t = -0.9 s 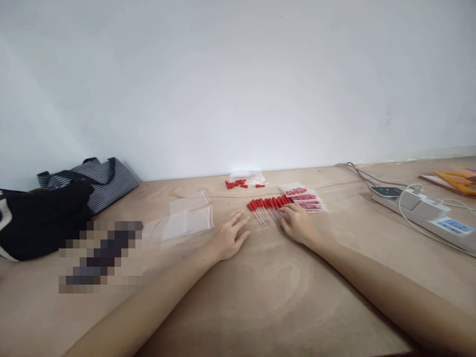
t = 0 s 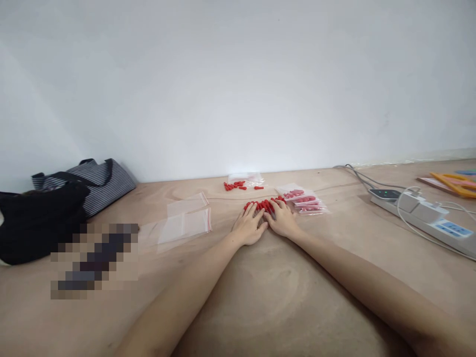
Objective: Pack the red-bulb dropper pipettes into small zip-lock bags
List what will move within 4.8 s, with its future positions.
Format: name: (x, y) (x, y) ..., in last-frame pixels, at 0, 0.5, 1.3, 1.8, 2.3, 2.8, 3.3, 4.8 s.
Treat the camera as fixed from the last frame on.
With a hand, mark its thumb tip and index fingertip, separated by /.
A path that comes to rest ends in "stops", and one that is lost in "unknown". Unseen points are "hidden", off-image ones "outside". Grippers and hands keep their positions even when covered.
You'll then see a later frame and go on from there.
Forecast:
zip-lock bag of red droppers: (292, 192) (292, 192) (290, 198) (289, 209) stops
small clear zip-lock bag: (184, 227) (184, 227) (184, 227) (184, 227) (199, 233) (207, 240) (207, 239) (215, 251)
bunch of red-bulb droppers: (265, 209) (248, 210) stops
red-bulb dropper pipette: hidden hidden hidden hidden hidden hidden (254, 203) (246, 250)
left hand: (267, 223)/(265, 210) (243, 223)/(249, 211) (253, 232)/(252, 212) (234, 226)/(236, 212) (210, 243)/(211, 233) (226, 253)/(224, 231) (233, 247)/(228, 224) (245, 268)/(241, 227)
right hand: (267, 213)/(269, 202) (249, 215)/(251, 204) (277, 196)/(283, 197) (278, 219)/(279, 213) (264, 219)/(257, 215) (252, 209)/(254, 205) (254, 201)/(254, 194) (251, 253)/(249, 251)

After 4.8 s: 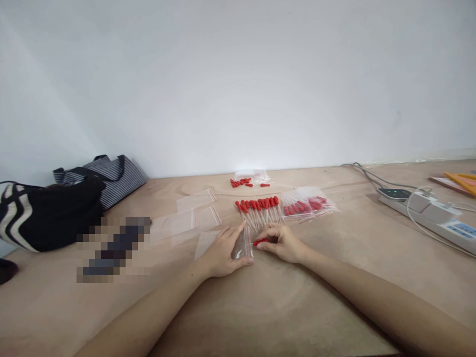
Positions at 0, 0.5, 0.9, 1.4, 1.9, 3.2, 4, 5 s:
small clear zip-lock bag: (225, 244) (229, 245) (237, 243) stops
red-bulb dropper pipette: (254, 244) (254, 244) (256, 242) (246, 250) stops
red-bulb dropper pipette: hidden hidden hidden (229, 219) (229, 216) (252, 239) (244, 247) (244, 247)
red-bulb dropper pipette: hidden hidden hidden hidden hidden hidden (271, 202) (272, 225)
left hand: (252, 261)/(248, 222) (238, 264)/(244, 234) (237, 259)/(238, 233) stops
right hand: (258, 247)/(256, 245) (262, 243)/(258, 241) (268, 241)/(266, 234) (262, 243)/(260, 246) (229, 219)/(229, 208) (261, 240)/(256, 230) (266, 200)/(272, 198) (280, 214)/(283, 215)

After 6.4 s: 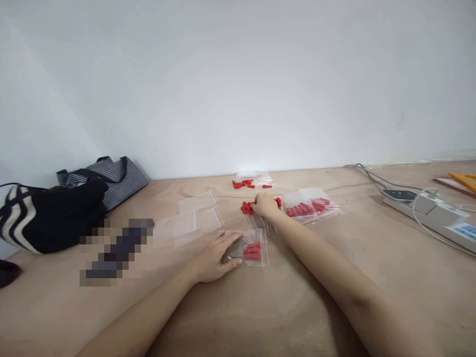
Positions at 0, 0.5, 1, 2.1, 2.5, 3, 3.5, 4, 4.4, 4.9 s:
red-bulb dropper pipette: (255, 205) (282, 217) (262, 234) (246, 242) (244, 241) (244, 241) (244, 241) (244, 241) hidden hidden
red-bulb dropper pipette: hidden hidden hidden hidden hidden (253, 206) (283, 220) (269, 226) (253, 234) (246, 237)
left hand: (241, 261)/(243, 236) (241, 261)/(245, 236) (240, 261)/(243, 227) stops
right hand: (254, 205)/(254, 206) (288, 197)/(291, 199) (269, 226)/(273, 226) (257, 241)/(258, 236) (266, 217)/(264, 217) (248, 207)/(250, 209) (292, 203)/(292, 204) (278, 218)/(282, 219) (259, 230)/(262, 230) (249, 233)/(249, 238)

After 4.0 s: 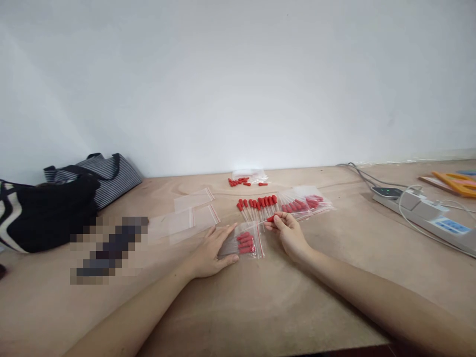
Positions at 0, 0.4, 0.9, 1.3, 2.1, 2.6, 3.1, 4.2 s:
small clear zip-lock bag: (239, 241) (239, 241) (239, 240) (240, 239) (230, 224) (227, 221) (228, 218) (228, 217)
red-bulb dropper pipette: (264, 222) (249, 230) (242, 234) (240, 231) hidden hidden hidden hidden
left hand: (237, 256)/(237, 225) (237, 257)/(238, 225) (237, 256)/(238, 225) (237, 256)/(239, 230) (228, 237)/(225, 236) (220, 235)/(221, 236) (218, 238)/(219, 232) (216, 230)/(219, 233)
right hand: (273, 215)/(277, 216) (254, 226)/(258, 227) (245, 230)/(245, 235) (261, 227)/(256, 217) (243, 233)/(245, 232) (237, 230)/(241, 229) (248, 228)/(250, 226) (243, 225)/(247, 227)

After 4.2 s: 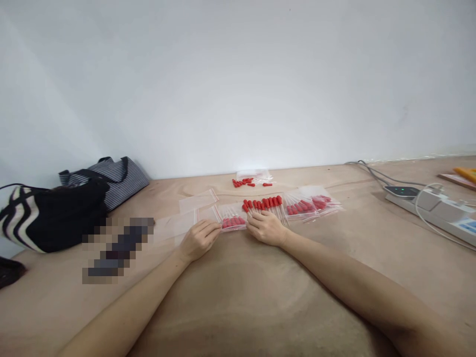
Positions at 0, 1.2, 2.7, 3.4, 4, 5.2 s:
small clear zip-lock bag: (232, 218) (230, 219) (229, 214) (262, 188) (227, 203) (229, 202)
small clear zip-lock bag: (195, 220) (195, 220) (195, 220) (199, 221) (197, 223) (229, 249)
red-bulb dropper pipette: hidden hidden hidden (240, 222) (231, 226) (280, 225)
left hand: (220, 231)/(224, 234) (226, 231)/(233, 231) (226, 232)/(228, 215) (217, 227)/(210, 219) (209, 225)/(202, 216) (261, 276)/(252, 230)
right hand: (248, 226)/(251, 229) (237, 229)/(240, 232) (243, 219)/(234, 214) (273, 197)/(264, 190) (226, 217)/(229, 209) (282, 219)/(288, 215)

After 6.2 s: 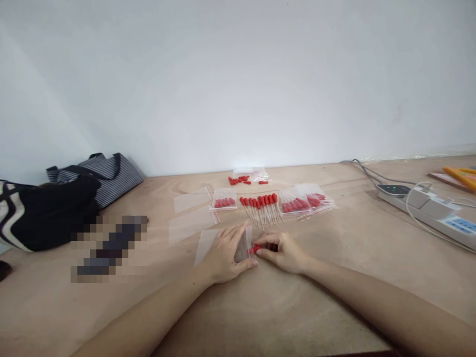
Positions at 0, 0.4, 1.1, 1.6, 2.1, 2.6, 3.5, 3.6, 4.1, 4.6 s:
red-bulb dropper pipette: (249, 252) (249, 252) (235, 251) stops
red-bulb dropper pipette: hidden hidden (265, 200) (266, 203) (269, 221) (239, 246) (236, 244) stops
red-bulb dropper pipette: hidden hidden hidden hidden hidden hidden (262, 205) (262, 205) (273, 219) (276, 221)
left hand: (258, 265)/(251, 224) (233, 262)/(241, 243) (237, 261)/(242, 242) (237, 262)/(242, 242) (237, 262)/(241, 237) stops
right hand: (258, 253)/(254, 250) (261, 248)/(253, 249) (262, 198)/(264, 193) (261, 192)/(263, 194) (280, 207)/(280, 209) (252, 240)/(248, 242) (255, 206)/(257, 203) (255, 205)/(258, 202) (281, 204)/(286, 204) (285, 207)/(290, 208)

